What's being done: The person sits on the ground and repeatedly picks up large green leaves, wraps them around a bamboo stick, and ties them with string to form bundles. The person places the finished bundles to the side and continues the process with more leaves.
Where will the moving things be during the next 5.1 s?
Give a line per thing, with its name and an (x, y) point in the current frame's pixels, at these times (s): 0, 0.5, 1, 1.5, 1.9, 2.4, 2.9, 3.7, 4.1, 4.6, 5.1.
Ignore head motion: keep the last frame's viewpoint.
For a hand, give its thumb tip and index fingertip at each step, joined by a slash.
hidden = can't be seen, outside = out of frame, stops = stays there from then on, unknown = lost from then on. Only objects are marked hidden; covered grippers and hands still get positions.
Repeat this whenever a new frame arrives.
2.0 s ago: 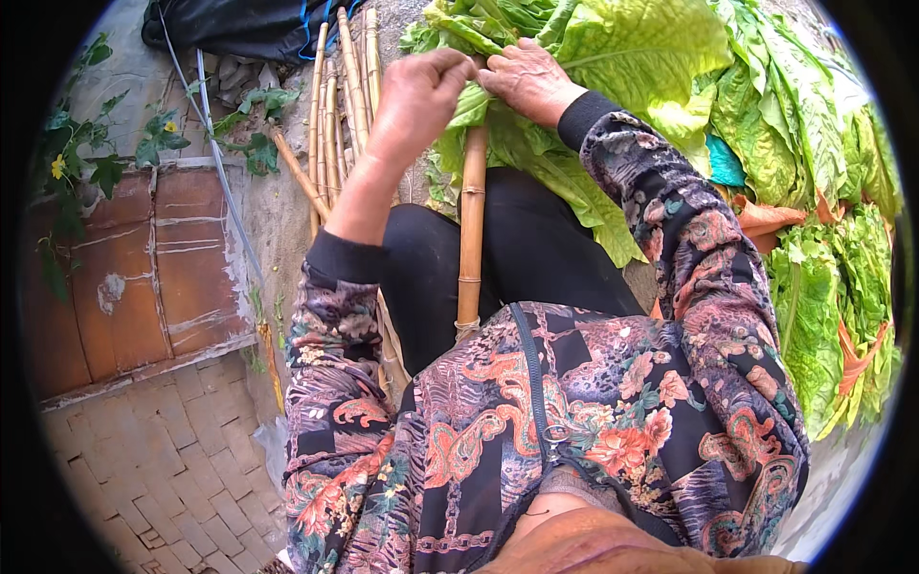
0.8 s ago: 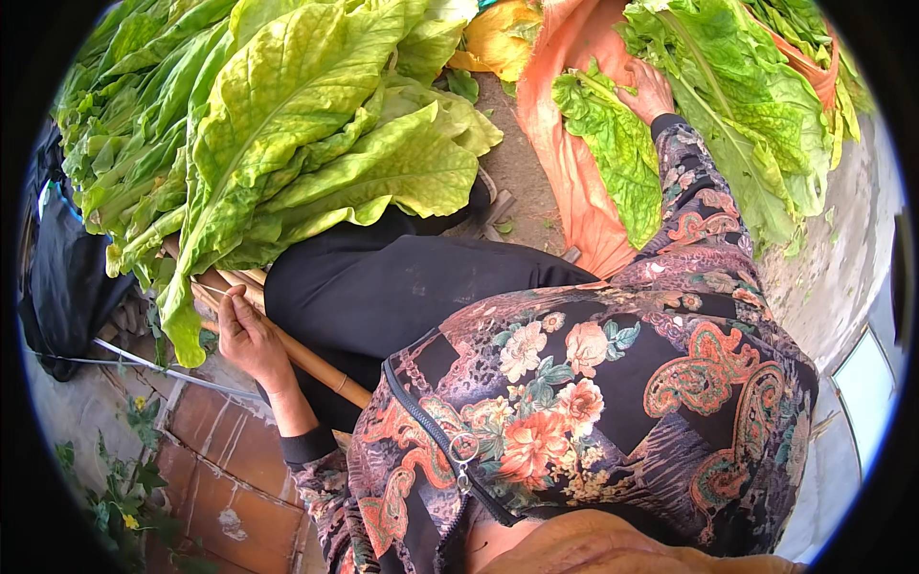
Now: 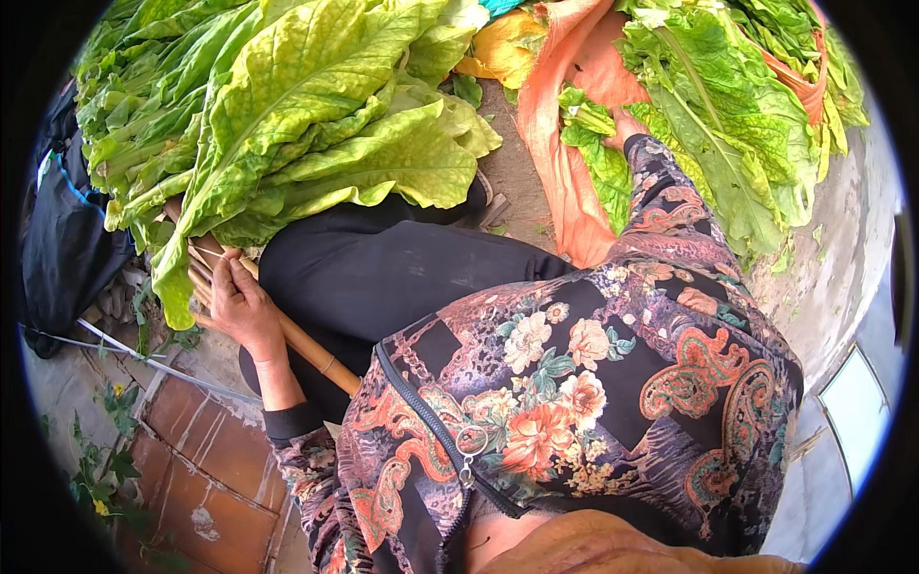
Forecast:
bamboo pole with string tied at its end: (299, 342) (299, 342) (299, 342) (299, 342) (299, 342) (299, 342) (299, 342) (299, 342) (299, 342) (288, 295) (288, 284)
thin white string: (208, 253) (217, 236) (362, 358) (221, 221) (371, 361) (386, 352) (323, 257) (386, 342) (393, 327) (400, 312) (387, 357)
bundle of strung green leaves: (172, 93) (172, 93) (172, 93) (172, 93) (172, 93) (172, 93) (172, 93) (172, 93) (172, 93) (172, 93) (234, 130)
large yellow-green leaf: (294, 83) (294, 83) (294, 83) (294, 83) (294, 83) (294, 83) (294, 83) (294, 83) (294, 83) (280, 72) (273, 168)
large green leaf: (603, 161) (605, 170) (243, 332) (282, 296) (299, 376) (337, 233) (387, 200) (370, 177) (340, 191) stops
left hand: (234, 259)/(232, 249) (243, 245)/(243, 235) (241, 192)/(264, 167) (241, 228)/(230, 197) (257, 221)/(247, 195) (265, 275)/(268, 261) (308, 276)/(317, 265) (229, 191)/(239, 181) (223, 136)/(229, 138) (274, 173)/(238, 172) (301, 269)/(291, 255)
right hand: (608, 142)/(611, 108) (629, 124)/(638, 111) (350, 173)/(330, 147) (263, 154)/(291, 130) (373, 257)/(344, 234) (340, 141)/(350, 129) (316, 188)/(307, 181) (260, 158)/(253, 153) (274, 190)/(239, 157) (320, 107)/(305, 64) (637, 264)/(646, 259)

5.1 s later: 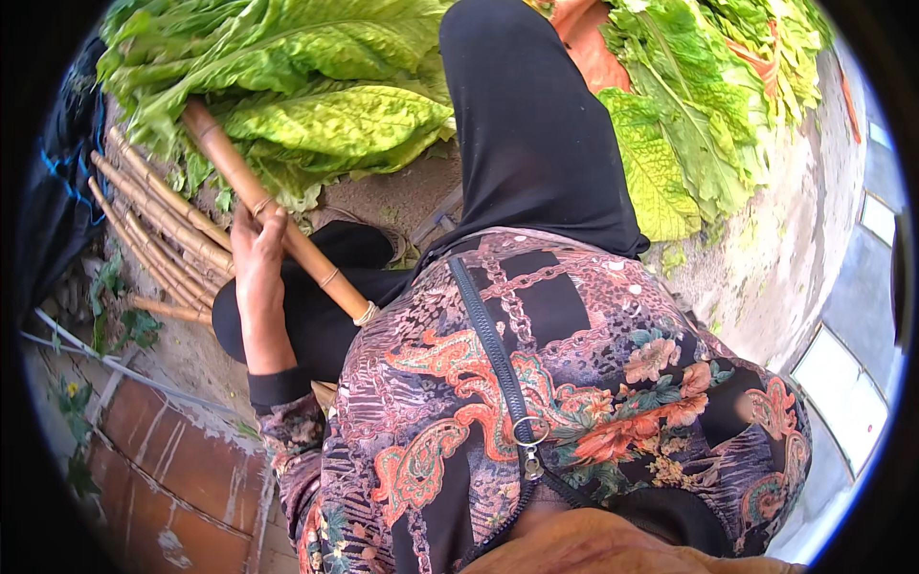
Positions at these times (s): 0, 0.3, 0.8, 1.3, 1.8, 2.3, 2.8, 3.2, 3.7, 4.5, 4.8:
bamboo pole with string tied at its end: (266, 208) (218, 301) (202, 300) (211, 197) (226, 144) (268, 109) (278, 133) (285, 139) (313, 165) stops
thin white string: (366, 314) (237, 315) (350, 410) (359, 196) (407, 157) (377, 199) (405, 247) (415, 245) (397, 236) (461, 201) (446, 222)
bundle of strung green leaves: (244, 43) (161, 44) (160, 137) (278, 38) (227, 46) (235, 43) (247, 65) (264, 74) (213, 22) stops
large green leaf: (646, 169) (646, 169) (646, 169) (646, 169) (646, 169) (646, 169) (569, 141) (588, 157) (513, 92) outside outside
left hand: (278, 205)/(268, 194) (253, 323)/(240, 303) (224, 302)/(220, 284) (196, 80)/(203, 78) (233, 29)/(237, 39) (239, 70)/(241, 77) (238, 95)/(245, 96) (244, 95)/(250, 96) (199, 146)/(206, 144) (192, 82)/(201, 82) (224, 128)/(235, 128)
right hand: (614, 239)/(620, 236) (587, 269)/(594, 269) (595, 235)/(603, 232) (553, 17)/(527, 22) (342, 145)/(330, 122) (543, 61)/(545, 54) (553, 110)/(568, 83) (569, 108)/(581, 84) (477, 2)/outside outside (224, 20)/outside

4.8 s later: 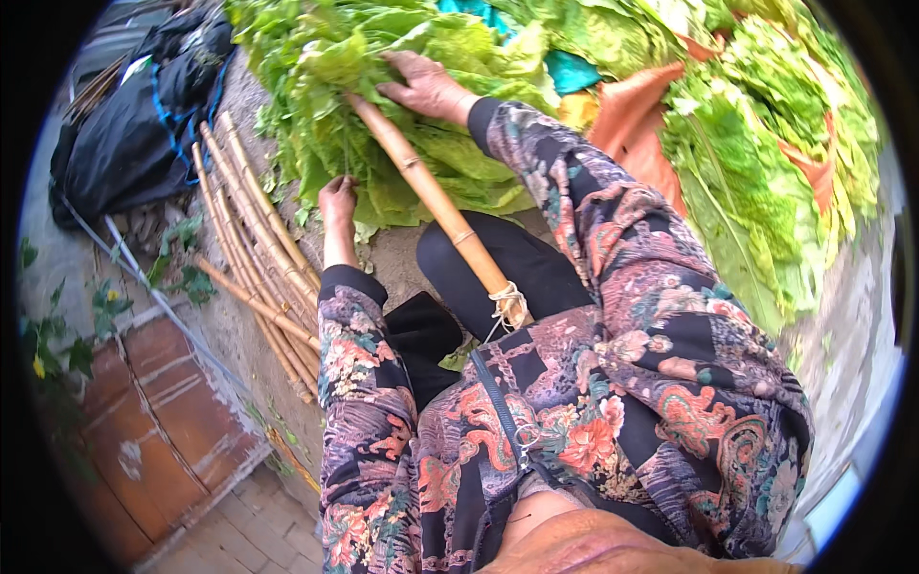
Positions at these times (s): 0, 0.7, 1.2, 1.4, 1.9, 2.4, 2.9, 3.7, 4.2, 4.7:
thin white string: (505, 307) (462, 290) (460, 295) (467, 292) (472, 303) (470, 297) (474, 282) (493, 307) (533, 315) (531, 326)
large green leaf: (445, 65) (454, 116) stops
large green leaf: hidden (628, 199) (651, 259) (651, 259) (646, 253) (604, 248) (538, 211) (523, 191) (483, 190) (404, 191)
left hand: (348, 175)/(357, 178) (395, 158)/(398, 157) (394, 163)/(396, 162) (396, 156)/(400, 154) (397, 164)/(401, 162) (413, 150)/(408, 137) (420, 160)/(410, 132) (398, 231)/(407, 228) (428, 240)/(434, 243) (336, 94)/(331, 109)
right hand: (379, 94)/(386, 56) (639, 216)/(646, 205) (682, 154)/(683, 145) (669, 182)/(681, 155) (639, 200)/(650, 198) (593, 197)/(589, 190) (555, 134)/(550, 121) (479, 162)/(474, 151) (427, 149)/(429, 146) (396, 139)/(395, 130)

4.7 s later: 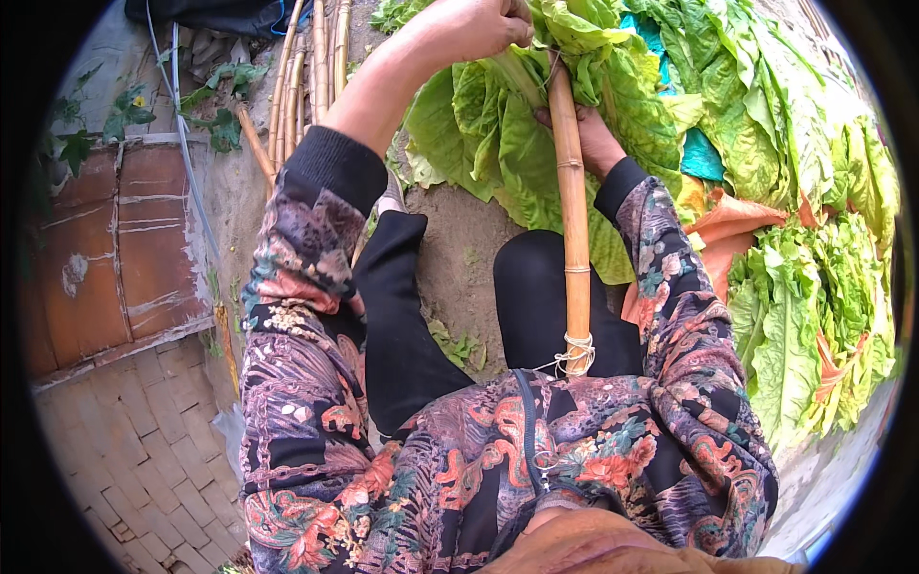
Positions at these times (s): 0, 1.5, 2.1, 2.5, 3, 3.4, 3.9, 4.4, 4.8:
thin white string: (574, 353) (520, 309) (530, 316) (530, 317) (543, 304) (559, 311) (560, 318) (558, 317) (511, 338)
large green leaf: (531, 165) (498, 181) stops
large green leaf: hidden (692, 314) (691, 323) (660, 317) (643, 272) (640, 246) (653, 198) (612, 114) (585, 118)
left hand: (528, 39)/(512, 48) (573, 124)/(571, 114) (582, 124)/(577, 113) (600, 139)/(576, 121) (580, 145)/(583, 119) (582, 177)/(591, 133) (598, 156)/(578, 116) (517, 67)/(518, 72) (434, 159)/(436, 162)
right hand: (536, 113)/(535, 104) (695, 334)/(704, 328) (688, 306)/(710, 303) (668, 279)/(670, 275) (668, 263)/(655, 250) (618, 176)/(601, 162) (631, 158)/(626, 124) (601, 103)/(596, 71) (573, 129)/(594, 82)

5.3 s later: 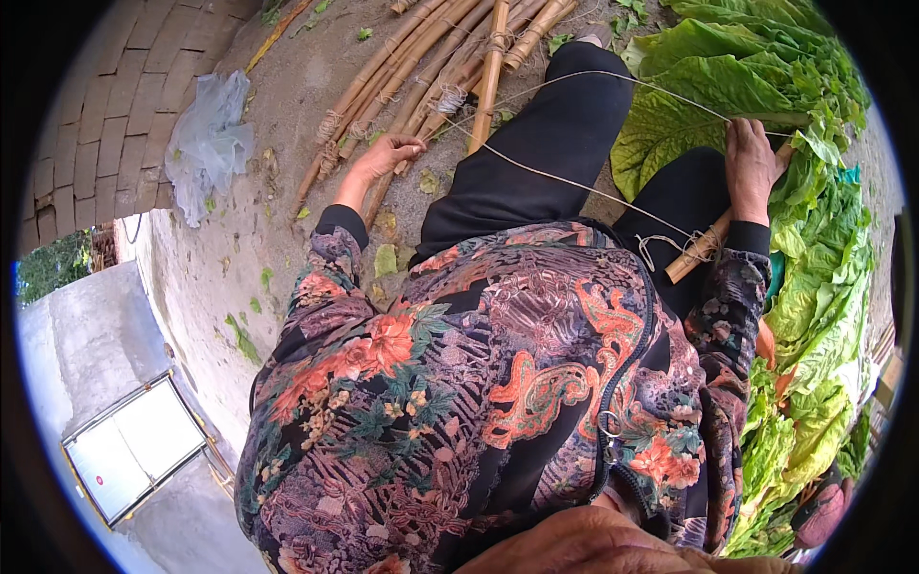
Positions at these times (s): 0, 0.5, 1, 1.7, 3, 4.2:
bamboo pole with string tied at its end: (714, 237) (737, 238) (732, 257) (741, 235) (741, 206) (730, 187)
thin white string: (553, 175) (552, 166) (543, 183) (630, 200) (698, 227) (686, 213)
left hand: (414, 150)/(418, 148) (465, 147)/(460, 125) (440, 185)/(433, 192) (497, 52)/(507, 38) (671, 241)/(688, 218) (632, 249)/(629, 248)
right hand: (727, 125)/(730, 124) (764, 179)/(765, 176) (770, 188)/(769, 182) (761, 178)/(764, 173) (741, 196)/(728, 192) (694, 232)/(691, 224)

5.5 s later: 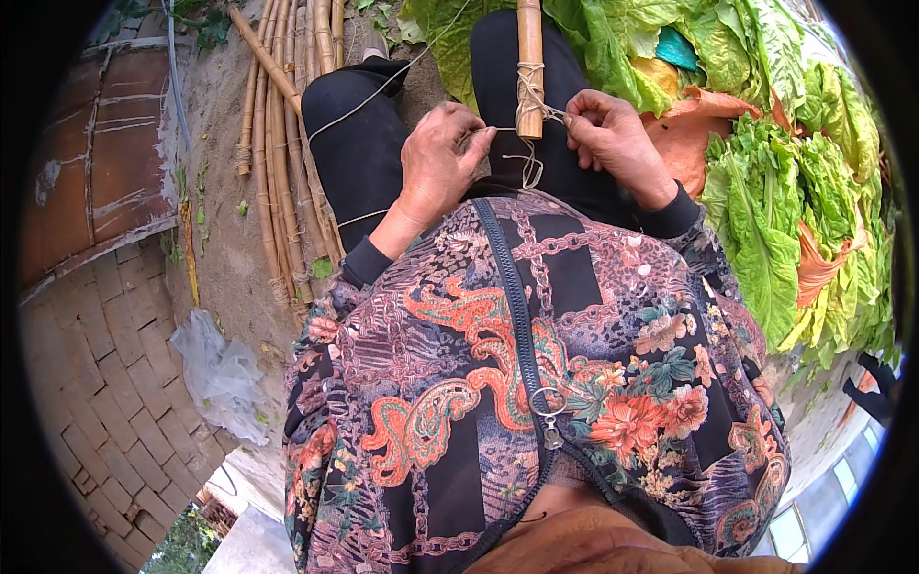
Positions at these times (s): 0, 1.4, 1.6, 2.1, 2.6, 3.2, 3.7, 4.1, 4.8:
thin white string: (531, 115) (503, 99) (492, 98) (481, 118) (477, 106) (482, 104) (485, 111) (481, 103) (482, 91)
left hand: (496, 135)/(486, 128) (518, 136)/(513, 140) (488, 132)/(496, 141) (458, 161)/(460, 170) (421, 121)/(423, 92) (492, 219)/(516, 200) (396, 228)/(414, 195) (373, 173)/(368, 137) (463, 77)/(467, 88)
right hand: (567, 117)/(567, 124) (545, 109)/(534, 82) (529, 116)/(522, 89) (520, 113)/(511, 93) (524, 113)/(519, 113) (532, 98)/(523, 94) (520, 99)/(518, 94) (518, 110)/(514, 102) (542, 80)/(541, 76)

